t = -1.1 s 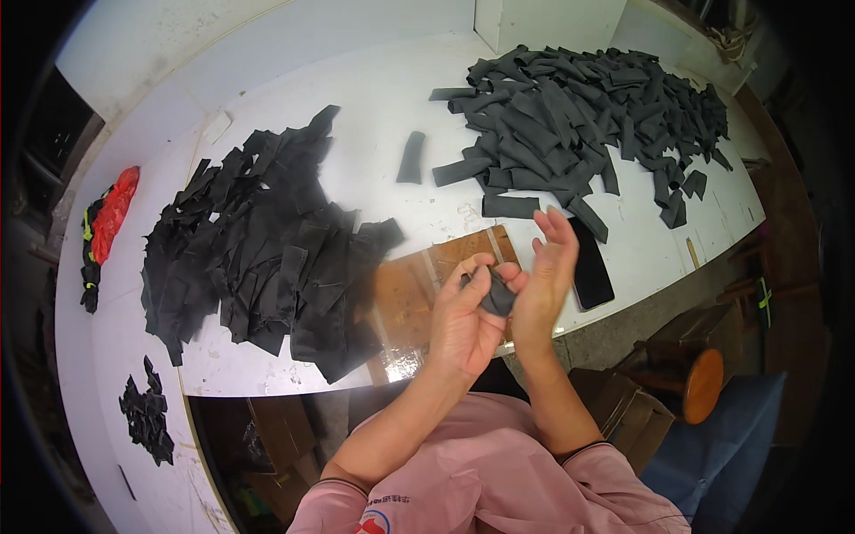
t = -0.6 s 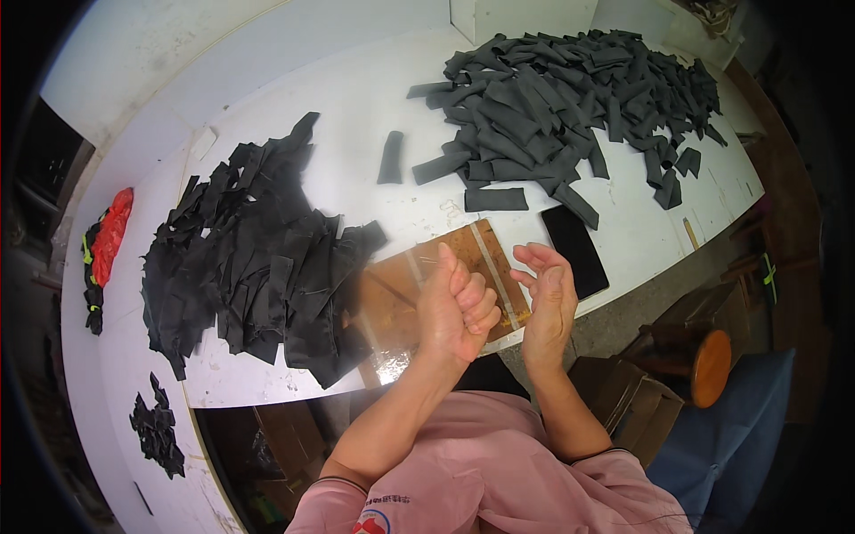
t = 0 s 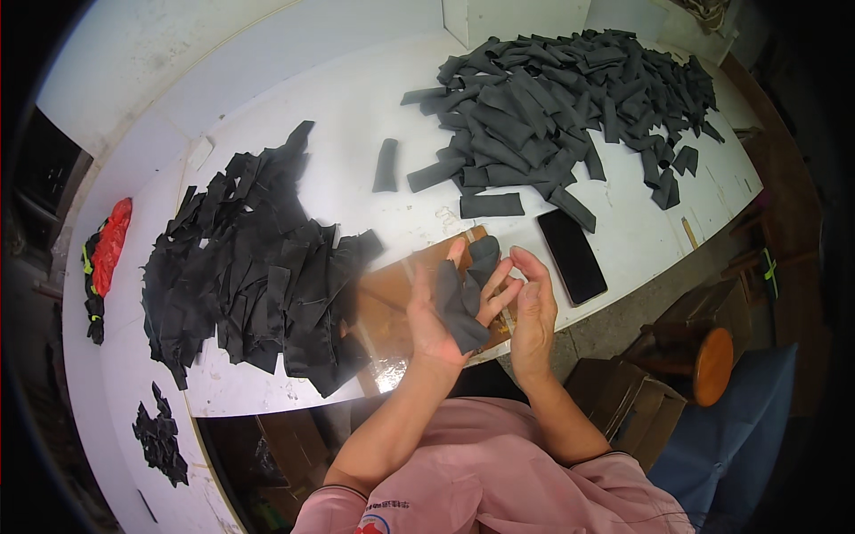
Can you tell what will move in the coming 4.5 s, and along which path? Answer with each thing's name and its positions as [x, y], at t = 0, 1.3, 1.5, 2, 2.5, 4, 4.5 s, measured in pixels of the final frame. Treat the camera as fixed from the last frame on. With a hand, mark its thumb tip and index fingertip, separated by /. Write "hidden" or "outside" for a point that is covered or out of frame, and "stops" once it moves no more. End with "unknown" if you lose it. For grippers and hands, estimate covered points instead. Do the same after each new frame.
dark gray fabric sleeve: [464, 296] [502, 305] [503, 313] [459, 218] [410, 126] stops
dark gray fabric sleeve: hidden hidden hidden hidden [319, 303] [401, 331] [392, 318]
left hand: [419, 262]/[463, 240] [472, 292]/[472, 285] [467, 304]/[472, 303] [319, 296]/[316, 283] [287, 315]/[288, 317] [386, 362]/[384, 359] [380, 363]/[373, 338]
right hand: [529, 282]/[519, 255] [505, 297]/[499, 300] [502, 302]/[500, 304] [503, 234]/[499, 226] [387, 388]/[392, 368] [394, 370]/[393, 354] [404, 350]/[405, 348]

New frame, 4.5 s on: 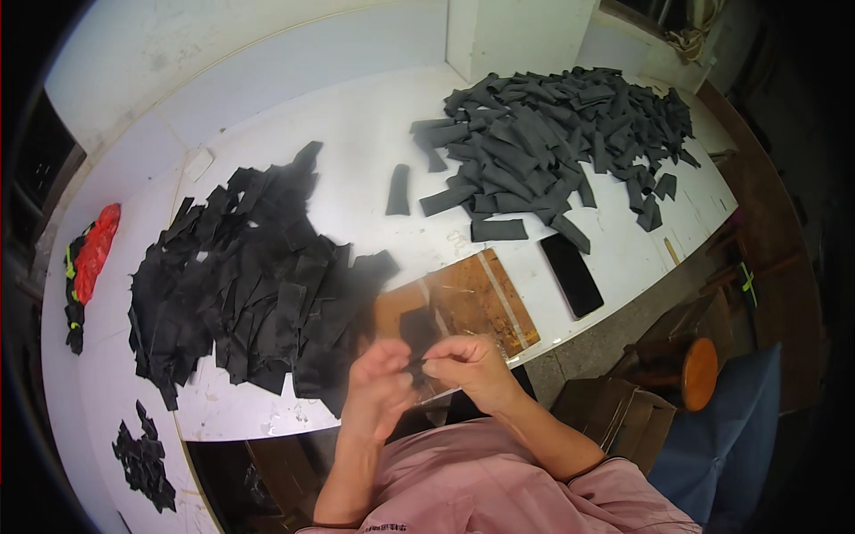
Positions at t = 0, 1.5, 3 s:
dark gray fabric sleeve: [419, 332] [442, 373] [403, 303]
left hand: [411, 377]/[402, 353] [433, 377]/[430, 343] [407, 314]/[405, 308]
right hand: [431, 364]/[431, 363] [454, 352]/[453, 360] [426, 328]/[443, 298]

